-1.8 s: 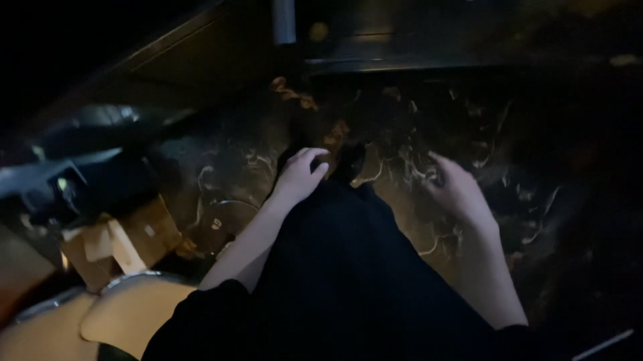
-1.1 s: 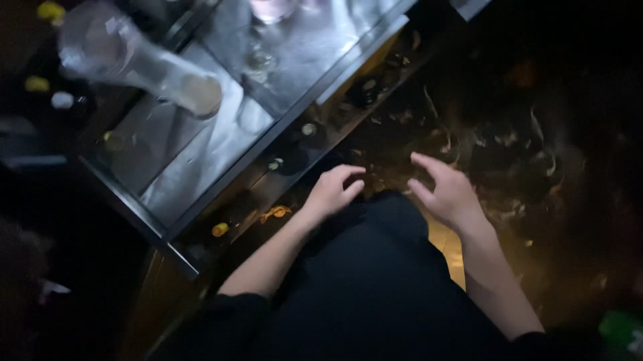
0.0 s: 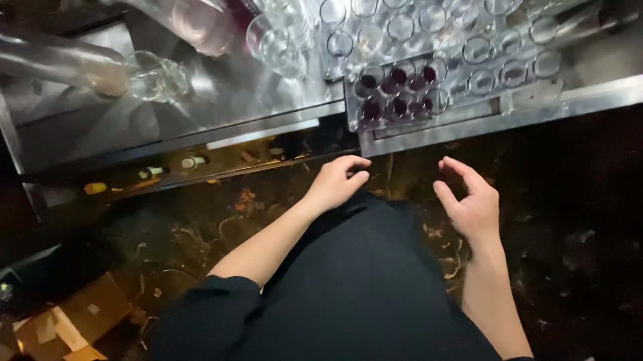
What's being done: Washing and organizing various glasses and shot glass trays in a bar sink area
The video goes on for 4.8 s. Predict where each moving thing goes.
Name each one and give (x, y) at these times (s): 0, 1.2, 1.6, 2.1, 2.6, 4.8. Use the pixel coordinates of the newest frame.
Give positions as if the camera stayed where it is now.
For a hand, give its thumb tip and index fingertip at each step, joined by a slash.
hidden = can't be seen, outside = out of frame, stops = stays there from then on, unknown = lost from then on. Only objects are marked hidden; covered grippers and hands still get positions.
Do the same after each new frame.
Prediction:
six-shot tray with dark red drinks: (395, 92) (396, 110) (362, 140) (163, 205) (22, 161) (31, 107)
six-shot tray with mostly empty glasses: (494, 70) (508, 62) (552, 92) (328, 153) (78, 129) (22, 86)
left hand: (365, 173)/(369, 162) (354, 132)/(361, 144) (329, 162)/(335, 166) (152, 245)/(154, 243) (35, 194)/(44, 197) (10, 49)/(19, 58)
right hand: (437, 181)/(445, 159) (535, 57)/(554, 59) (628, 100)/(629, 82) (377, 145)/(387, 137) (141, 130)/(153, 130) (62, 16)/(76, 21)

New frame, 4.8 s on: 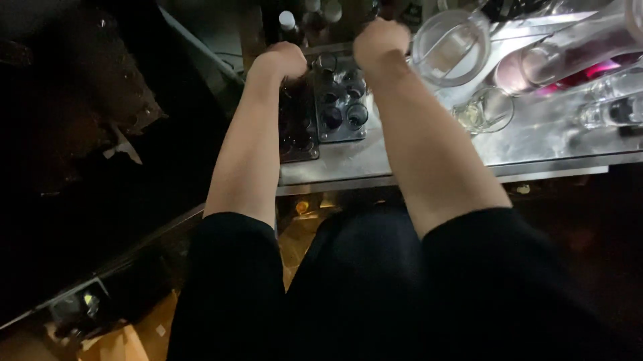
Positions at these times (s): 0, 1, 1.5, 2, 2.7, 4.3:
long clear tray of empty shot glasses: hidden hidden hidden hidden outside (412, 206)
left hand: (293, 62)/(292, 71) (217, 62)/(226, 46) (202, 152)/(183, 144) (398, 198)/(399, 182) outside/(614, 122) (416, 276)/(411, 273)

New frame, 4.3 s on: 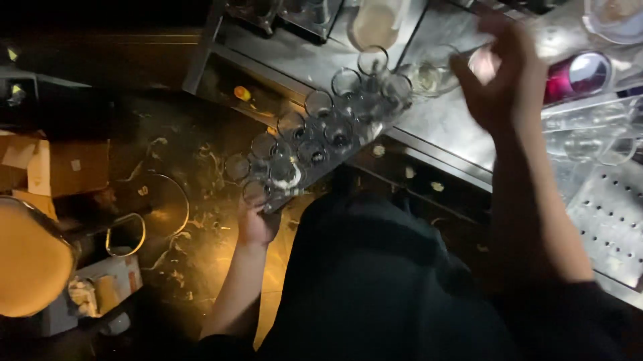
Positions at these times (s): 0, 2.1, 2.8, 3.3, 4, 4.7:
long clear tray of empty shot glasses: (320, 130) (286, 55) (294, 53) stops
wide clear tray of empty shot glasses: outside outside outside outside outside (567, 267)
lidded carafe with beige liquid: (378, 20) (378, 20) (378, 20) (378, 20) (420, 28) outside
left hand: (289, 194)/(286, 191) (205, 48)/(209, 41) (384, 158)/(385, 141) (536, 200)/(535, 186) (404, 55)/(398, 20) (364, 30)/outside

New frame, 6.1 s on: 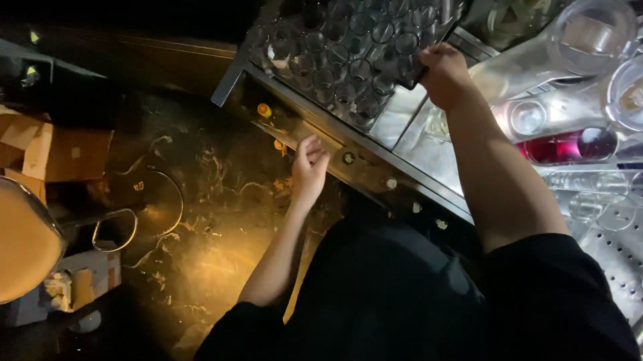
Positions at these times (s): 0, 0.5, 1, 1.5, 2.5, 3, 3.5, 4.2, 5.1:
wide clear tray of empty shot glasses: (402, 32) (384, 26) (384, 26) hidden hidden hidden hidden hidden hidden
tall clear glass: (593, 209) (593, 209) (593, 209) (593, 209) (593, 209) (593, 209) (593, 209) (594, 193) outside
tall clear glass: (593, 183) (593, 183) (593, 183) (593, 183) (593, 183) (593, 183) (593, 183) (603, 171) outside
left hand: (328, 153)/(318, 137) (365, 161)/(369, 146) (501, 245)/(510, 236) (632, 316)/(635, 309) outside outside outside (609, 205)/(621, 188) outside
right hand: (416, 62)/(425, 60) (444, 143)/(442, 123) (554, 283)/(564, 274) outside outside outside outside outside outside

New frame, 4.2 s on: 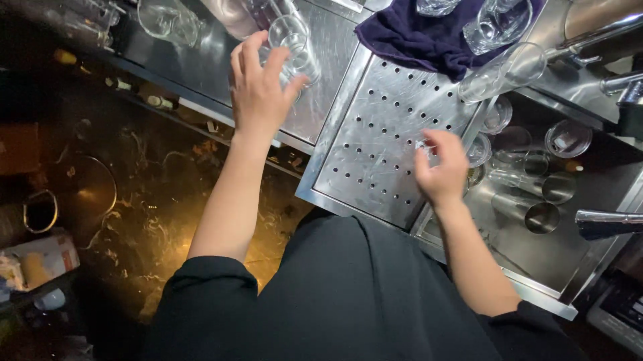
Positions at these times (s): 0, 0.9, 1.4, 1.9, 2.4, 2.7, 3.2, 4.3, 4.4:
tall clear glass: (283, 68) (478, 201) (470, 232) (509, 251) (505, 238) (507, 244) (523, 234) (419, 195) (381, 175)
tall clear glass: (295, 45) (509, 187) (506, 222) (527, 237) (497, 216) (501, 220) (534, 211) (421, 172) (388, 159)
left hand: (303, 79)/(289, 55) (511, 208)/(509, 202) (515, 238)/(526, 206) (456, 196)/(463, 183) (436, 189)/(441, 177) (435, 191)/(440, 179) (434, 195)/(439, 184) (423, 198)/(408, 185) (399, 186)/(378, 175)
right hand: (424, 149)/(424, 134) (514, 205)/(497, 178) (549, 242)/(523, 220) (598, 226)/(551, 206) (545, 226)/(547, 211) (539, 233)/(547, 225) (509, 244)/(543, 232) (483, 196)/(456, 170) (448, 168)/(424, 144)

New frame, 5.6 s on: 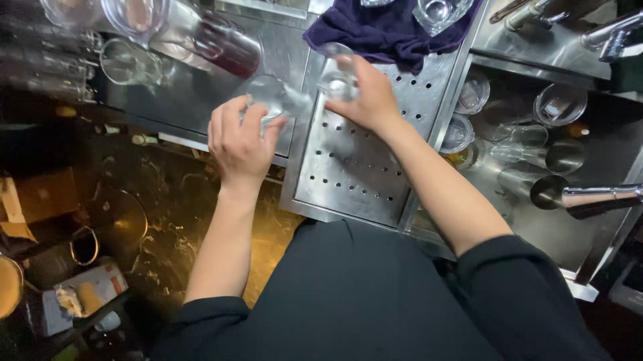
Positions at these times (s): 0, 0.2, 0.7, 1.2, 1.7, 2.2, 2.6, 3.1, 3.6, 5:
tall clear glass: (266, 112) (239, 110) (231, 124) stops
tall clear glass: (277, 96) (247, 89) (241, 90) stops
tall clear glass: (338, 72) (280, 58) (272, 56) stops
short clear tumbler: hidden (376, 3) outside outside (353, 46) (312, 163) (317, 164) (439, 201) (509, 234) (312, 152)
short clear tumbler: (440, 13) (440, 13) (440, 13) (441, 5) (418, 78) (340, 112) (332, 106) stops
left hand: (285, 113)/(263, 112) (260, 105)/(242, 108) (252, 109)/(217, 84) (375, 12)/outside (352, 71)/(363, 52) (314, 185)/(322, 174) (330, 183)/(293, 146) (430, 236)/(438, 180) (420, 216)/(427, 191) (321, 177)/(321, 172)
right hand: (324, 105)/(337, 61) (287, 86)/(287, 41) (423, 28)/outside (419, 27)/outside (385, 99)/(452, 46) (334, 138)/(354, 77) (350, 164)/(355, 129) (406, 206)/(448, 187) (531, 246)/(500, 228) (433, 23)/outside

